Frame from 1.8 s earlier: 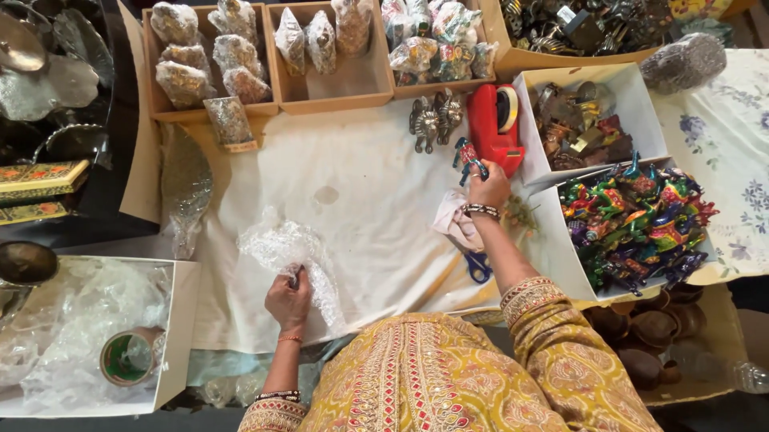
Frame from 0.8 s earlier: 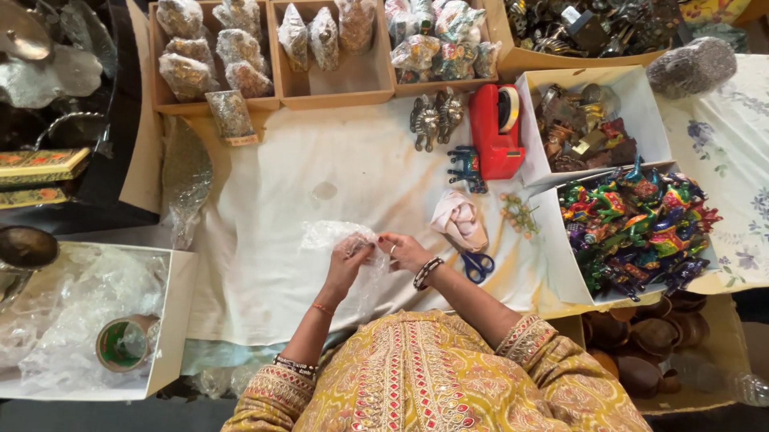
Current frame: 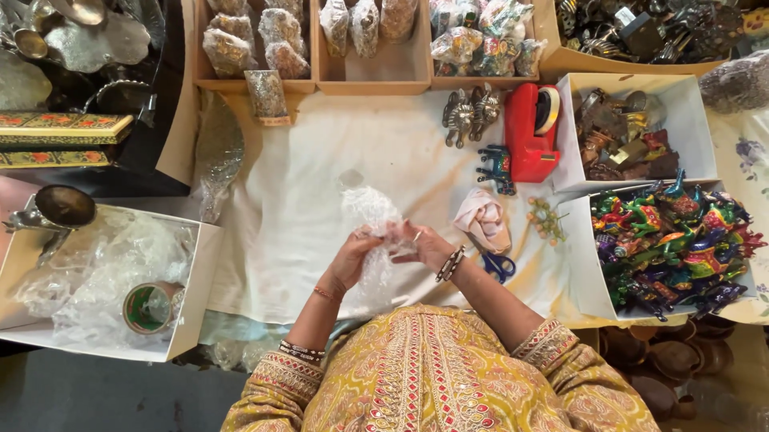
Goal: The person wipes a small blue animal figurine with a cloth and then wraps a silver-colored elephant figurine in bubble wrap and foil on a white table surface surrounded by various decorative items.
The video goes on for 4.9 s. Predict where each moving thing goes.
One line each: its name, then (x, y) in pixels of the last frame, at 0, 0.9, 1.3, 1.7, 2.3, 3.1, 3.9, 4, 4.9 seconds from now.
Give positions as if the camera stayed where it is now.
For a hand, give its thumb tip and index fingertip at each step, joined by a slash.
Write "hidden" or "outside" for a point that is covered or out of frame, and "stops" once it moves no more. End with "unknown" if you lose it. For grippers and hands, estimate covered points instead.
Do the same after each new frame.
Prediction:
bubble wrap sheet: (374, 228) (366, 232) (371, 227) (388, 232) (374, 231) (362, 242) (359, 227) (364, 227) (378, 230)
left hand: (378, 238)/(388, 224) (366, 226)/(373, 221) (362, 225)/(372, 222) (354, 225)/(365, 220) (347, 230)/(343, 202) (388, 253)/(391, 252) (385, 267)/(404, 251) (385, 271)/(405, 253) (386, 240)/(388, 210)
right hand: (407, 220)/(391, 232) (406, 213)/(389, 220) (403, 222)/(400, 218) (417, 206)/(422, 195) (409, 230)/(405, 221) (388, 250)/(381, 245) (379, 234)/(371, 209) (392, 230)/(388, 202) (402, 243)/(409, 187)

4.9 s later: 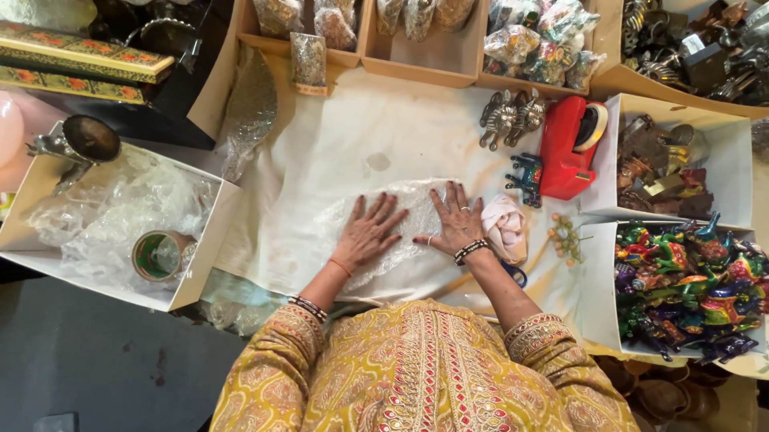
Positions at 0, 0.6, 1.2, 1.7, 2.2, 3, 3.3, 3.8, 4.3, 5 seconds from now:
bubble wrap sheet: (394, 226) (384, 224) (379, 214) (388, 218) (385, 223) (390, 207) (388, 209) (389, 207) (397, 206) (397, 208)
left hand: (401, 236)/(408, 207) (340, 199)/(332, 169) (419, 265)/(411, 214) (413, 262)/(408, 216) (347, 223)/(336, 193) (393, 244)/(397, 231) (384, 254)/(388, 253) (378, 257)/(378, 253) (405, 246)/(400, 200) (406, 253)/(399, 201)
right hand: (415, 243)/(433, 188) (413, 241)/(432, 189) (400, 224)/(393, 205) (407, 239)/(421, 198) (418, 233)/(439, 195) (411, 236)/(410, 208) (410, 240)/(411, 209) (410, 239)/(411, 206) (433, 234)/(437, 214) (403, 215)/(404, 197)

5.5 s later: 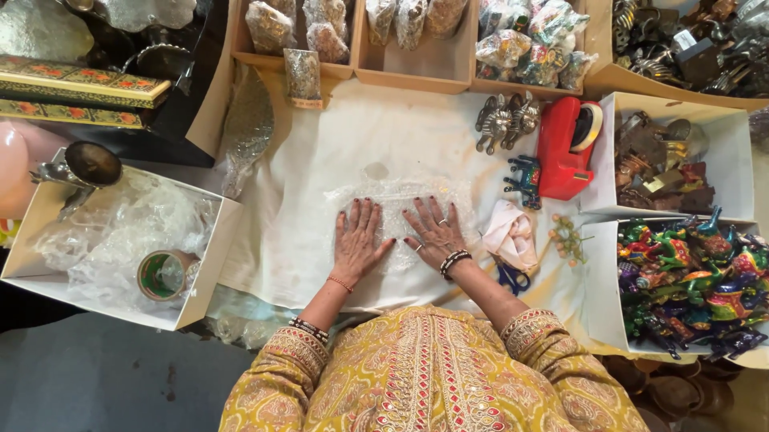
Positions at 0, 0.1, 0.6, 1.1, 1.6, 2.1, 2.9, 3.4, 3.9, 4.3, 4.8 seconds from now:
bubble wrap sheet: (398, 220) (398, 220) (397, 216) (399, 218) (394, 219) (395, 213) (391, 217) (374, 197) (368, 196) (371, 198) (378, 212)
silver elephant figurine: (494, 122) (494, 122) (494, 122) (494, 122) (494, 122) (494, 122) (494, 122) (482, 111) (473, 142) (458, 205) (461, 232)
left hand: (391, 240)/(375, 202) (393, 240)/(376, 201) (389, 236)/(377, 203) (383, 223)/(375, 204) (359, 188)/(354, 185) (405, 213)/(406, 184) (394, 236)/(384, 196) (393, 234)/(382, 194) (392, 229)/(384, 198) (394, 233)/(385, 197) (401, 237)/(424, 209)
right hand: (407, 238)/(405, 209) (406, 239)/(405, 209) (407, 238)/(405, 208) (406, 238)/(403, 208) (407, 238)/(405, 209) (406, 238)/(405, 208) (442, 197)/(448, 184) (475, 128)/(495, 103) (467, 148)/(487, 133) (450, 219)/(466, 201) (452, 245)/(473, 223)

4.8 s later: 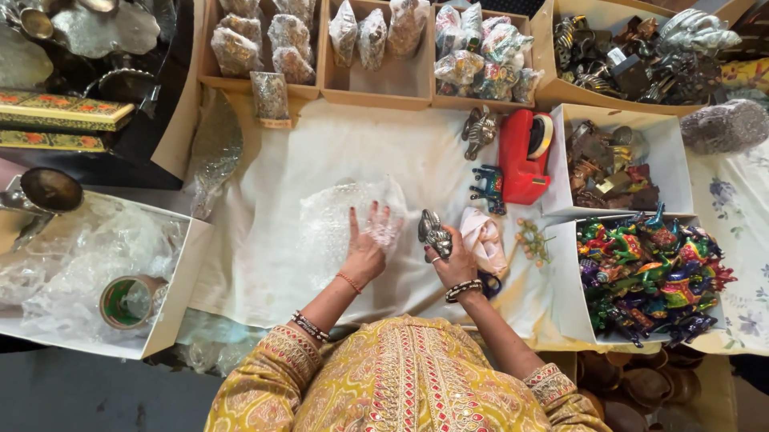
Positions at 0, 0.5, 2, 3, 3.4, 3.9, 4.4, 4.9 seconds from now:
bubble wrap sheet: (352, 221) (361, 231) (361, 246) (351, 223) (350, 231) (356, 236) (370, 240) (367, 234)
silver elephant figurine: (434, 235) (464, 224) (442, 206) stops
left hand: (377, 245)/(398, 215) (390, 255)/(399, 238) (407, 275)/(404, 217) (389, 264)/(381, 227) (390, 267)/(382, 232) (373, 268)/(366, 242) (365, 258)/(365, 230) (378, 220)/(380, 196)
right hand: (427, 248)/(446, 225) (466, 227)/(473, 219) (434, 218)/(453, 199) (392, 231)/(393, 217) (368, 257)/(361, 235) (381, 254)/(384, 242) (382, 265)/(376, 231) (376, 288)/(371, 242)

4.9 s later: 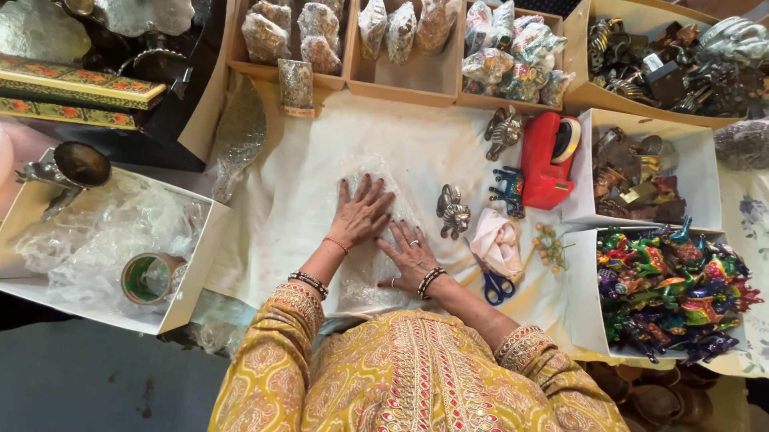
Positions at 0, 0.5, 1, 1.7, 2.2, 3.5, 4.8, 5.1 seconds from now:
bubble wrap sheet: (375, 230) (375, 224) (376, 227) (375, 227) (371, 224) (380, 229) (383, 215) (389, 215)
silver elephant figurine: (453, 211) (453, 211) (453, 211) (459, 205) (386, 233) stops
left hand: (387, 217)/(391, 193) (385, 239)/(383, 225) (395, 276)/(386, 231) (407, 274)/(411, 245) (406, 280)/(405, 273) (404, 299)/(402, 292) (359, 267)/(356, 261) (362, 224)/(360, 222)
right hand: (380, 285)/(378, 238) (380, 286)/(381, 235) (407, 239)/(408, 226) (452, 207)/(476, 188) (394, 249)/(390, 219) (419, 206)/(423, 190) (416, 243)/(419, 242) (416, 230)/(419, 229)

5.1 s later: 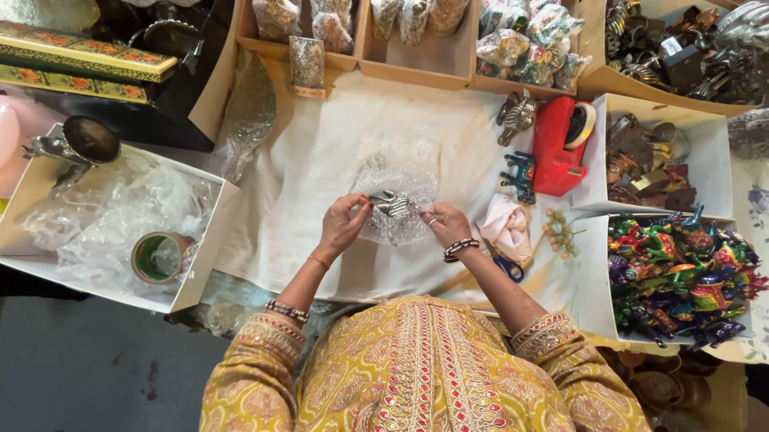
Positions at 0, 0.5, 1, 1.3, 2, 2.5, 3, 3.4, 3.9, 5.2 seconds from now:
bubble wrap sheet: (396, 198) (398, 188) (397, 188) (397, 188) (392, 186) (392, 186) (380, 187) (380, 189) stops
left hand: (369, 206)/(368, 204) (399, 201)/(391, 200) (399, 195)/(392, 193) (390, 179)/(391, 176) (400, 212)/(400, 204) (400, 213)/(401, 207) (401, 216)/(402, 209) (404, 214)/(410, 189) (405, 216)/(407, 208) (401, 215)/(389, 196)
right hand: (423, 214)/(426, 214) (412, 205)/(419, 201) (403, 202)/(409, 191) (398, 202)/(402, 197) (441, 173)/(444, 176) (420, 199)/(430, 200) (413, 205)/(414, 201) (413, 214)/(410, 209) (421, 227)/(428, 217) (408, 211)/(404, 206)

